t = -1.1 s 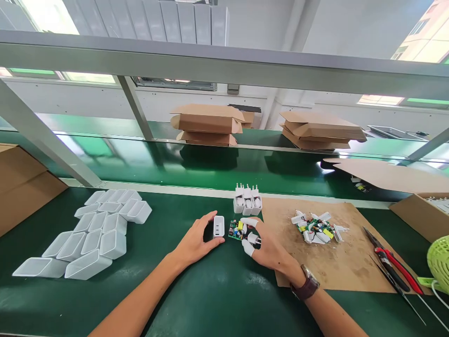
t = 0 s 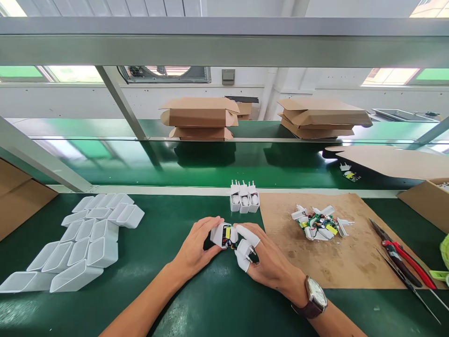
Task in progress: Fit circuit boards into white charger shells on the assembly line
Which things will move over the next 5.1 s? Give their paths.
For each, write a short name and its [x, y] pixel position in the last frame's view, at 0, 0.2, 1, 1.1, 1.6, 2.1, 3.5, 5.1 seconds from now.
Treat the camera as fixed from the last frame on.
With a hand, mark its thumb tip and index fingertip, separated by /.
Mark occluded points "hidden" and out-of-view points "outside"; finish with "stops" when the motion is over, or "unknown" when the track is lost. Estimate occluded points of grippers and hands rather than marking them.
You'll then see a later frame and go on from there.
white charger shell: [218, 235] [218, 234] [218, 235] [218, 236] [219, 236] [227, 240] [226, 240] [226, 201]
green circuit board with plug: [232, 237] [232, 236] [232, 236] [233, 236] [234, 236] [234, 234] [219, 237] hidden
green circuit board with plug: [350, 174] [350, 174] [350, 174] [350, 174] [350, 174] [350, 174] [350, 174] [275, 175]
left hand: [220, 241]/[221, 220] [221, 240]/[220, 219] [222, 242]/[221, 222] [222, 244]/[221, 222] [223, 243]/[223, 222] [224, 248]/[229, 226] [226, 254]/[218, 220] [225, 208]/[219, 188]
right hand: [247, 247]/[235, 228] [247, 248]/[235, 228] [246, 247]/[236, 226] [247, 246]/[236, 225] [246, 247]/[235, 227] [238, 249]/[236, 226] [233, 244]/[223, 235] [269, 180]/[271, 174]

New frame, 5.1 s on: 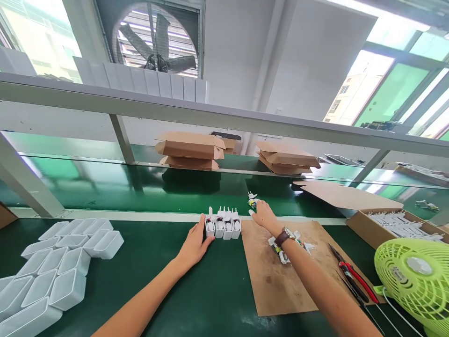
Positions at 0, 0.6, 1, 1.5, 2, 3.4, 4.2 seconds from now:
white charger shell: [69, 289] [69, 289] [69, 289] [126, 277] [171, 268] [204, 262] [209, 267]
green circuit board with plug: [253, 203] [252, 199] [224, 269] [214, 290] [220, 284] [224, 253] [227, 256]
left hand: [210, 235]/[206, 214] [209, 231]/[204, 212] [211, 233]/[209, 219] [125, 269]/[129, 252] [169, 274]/[167, 277] [203, 269]/[208, 241] [208, 277]/[213, 244]
right hand: [250, 208]/[251, 203] [249, 201]/[253, 194] [227, 275]/[225, 266] [233, 284]/[211, 280] [227, 284]/[214, 270] [235, 272]/[221, 257] [226, 275]/[216, 259]

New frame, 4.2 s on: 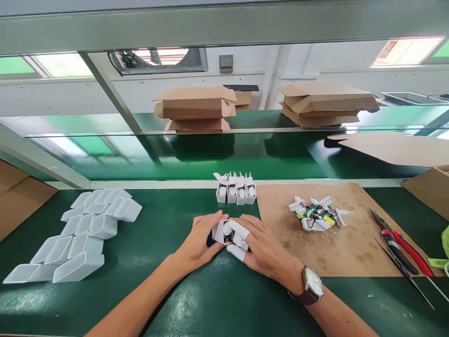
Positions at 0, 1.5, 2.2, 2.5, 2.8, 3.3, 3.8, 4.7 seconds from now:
white charger shell: [220, 232] [222, 235] [216, 219] [223, 207] [227, 217] [213, 179] [222, 178] [213, 188]
green circuit board with plug: [230, 235] [224, 222] hidden hidden hidden hidden hidden hidden
left hand: [221, 240]/[222, 212] [226, 247]/[215, 216] [212, 224]/[203, 202] [219, 224]/[216, 197] [225, 230]/[232, 210] [214, 169]/[211, 183] [225, 189]/[233, 159] [219, 191]/[231, 164]
right hand: [238, 242]/[226, 227] [230, 234]/[223, 226] [235, 227]/[227, 215] [239, 224]/[231, 208] [254, 213]/[246, 202] [258, 207]/[255, 191] [255, 208]/[252, 194] [252, 210]/[250, 197]

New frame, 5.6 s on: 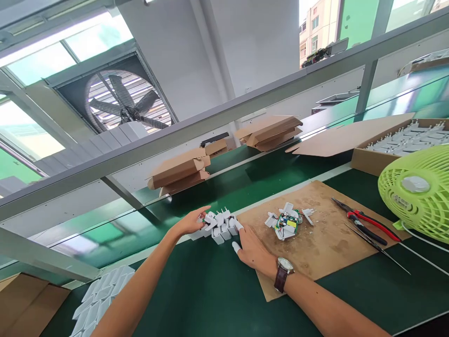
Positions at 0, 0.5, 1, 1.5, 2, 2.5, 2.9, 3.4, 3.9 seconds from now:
white charger shell: [217, 236] [217, 236] [208, 236] stops
white charger shell: [201, 231] [190, 240] [200, 239] [202, 245] stops
white charger shell: [129, 286] [129, 286] [129, 286] [129, 286] [137, 276] [204, 263] [201, 268] [206, 274] [205, 279]
green circuit board with plug: hidden hidden hidden hidden hidden hidden [263, 233] [231, 271] [227, 271]
left hand: [204, 225]/[210, 209] [193, 242]/[193, 220] [212, 244]/[194, 220] [187, 263]/[173, 244] [139, 281]/[140, 287] [203, 272]/[203, 277] [199, 278]/[200, 282] [205, 288]/[203, 289] [210, 291]/[203, 266]
right hand: [237, 243]/[232, 227] [239, 237]/[236, 231] [237, 236]/[230, 223] [238, 242]/[231, 227] [265, 207]/[265, 188] unknown

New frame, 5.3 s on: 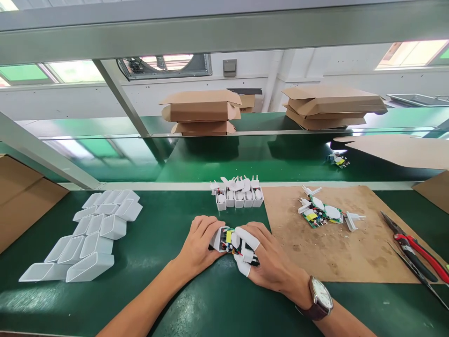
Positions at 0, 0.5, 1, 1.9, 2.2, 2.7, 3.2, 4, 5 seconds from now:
white charger shell: [217, 240] [219, 240] [221, 239] [229, 242] [216, 241] [210, 235] [221, 234] [222, 238] [206, 213]
left hand: [228, 242]/[225, 224] [227, 242]/[226, 224] [229, 244]/[227, 224] [233, 251]/[235, 225] [219, 232]/[225, 214] [216, 235]/[220, 212] [223, 239]/[222, 224] [220, 238]/[214, 215] [209, 218]/[193, 198]
right hand: [245, 251]/[234, 232] [245, 250]/[234, 234] [246, 249]/[233, 232] [241, 249]/[236, 228] [232, 248]/[222, 236] [231, 247]/[218, 243] [235, 243]/[223, 234] [232, 244]/[222, 236] [249, 224]/[242, 210]

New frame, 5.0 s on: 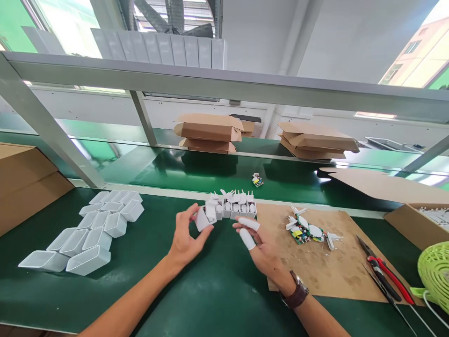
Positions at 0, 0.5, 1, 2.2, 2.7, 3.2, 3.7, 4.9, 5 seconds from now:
white charger shell: [227, 210] [227, 210] [227, 210] [224, 180] [207, 181] stops
white charger shell: [219, 212] [219, 212] [219, 212] [218, 180] [200, 180] stops
white charger shell: [209, 215] [204, 208] [201, 209] [212, 180] [193, 180] stops
white charger shell: [88, 260] [88, 260] [88, 260] [88, 260] [88, 260] [140, 255] [208, 226] [205, 233] [207, 236]
green circuit board with plug: [257, 180] [252, 182] [261, 171] [235, 259] [235, 261] [237, 235] [212, 254] [232, 237] [234, 233]
row of white chargers: [243, 208] [243, 208] [243, 208] [236, 180] [219, 180] stops
left hand: [207, 224]/[196, 204] [205, 215]/[201, 201] [205, 216]/[206, 203] [215, 182]/[212, 173] [153, 230]/[154, 216] [139, 260]/[134, 268] [211, 226]/[209, 230] [213, 242]/[207, 212] [214, 253]/[210, 214]
right hand: [243, 231]/[238, 218] [253, 187]/[255, 181] [254, 175]/[258, 168] [240, 187]/[243, 174] [237, 276]/[222, 257] [250, 237]/[233, 224] [235, 249]/[224, 245] [239, 241]/[234, 225] [241, 237]/[238, 221]

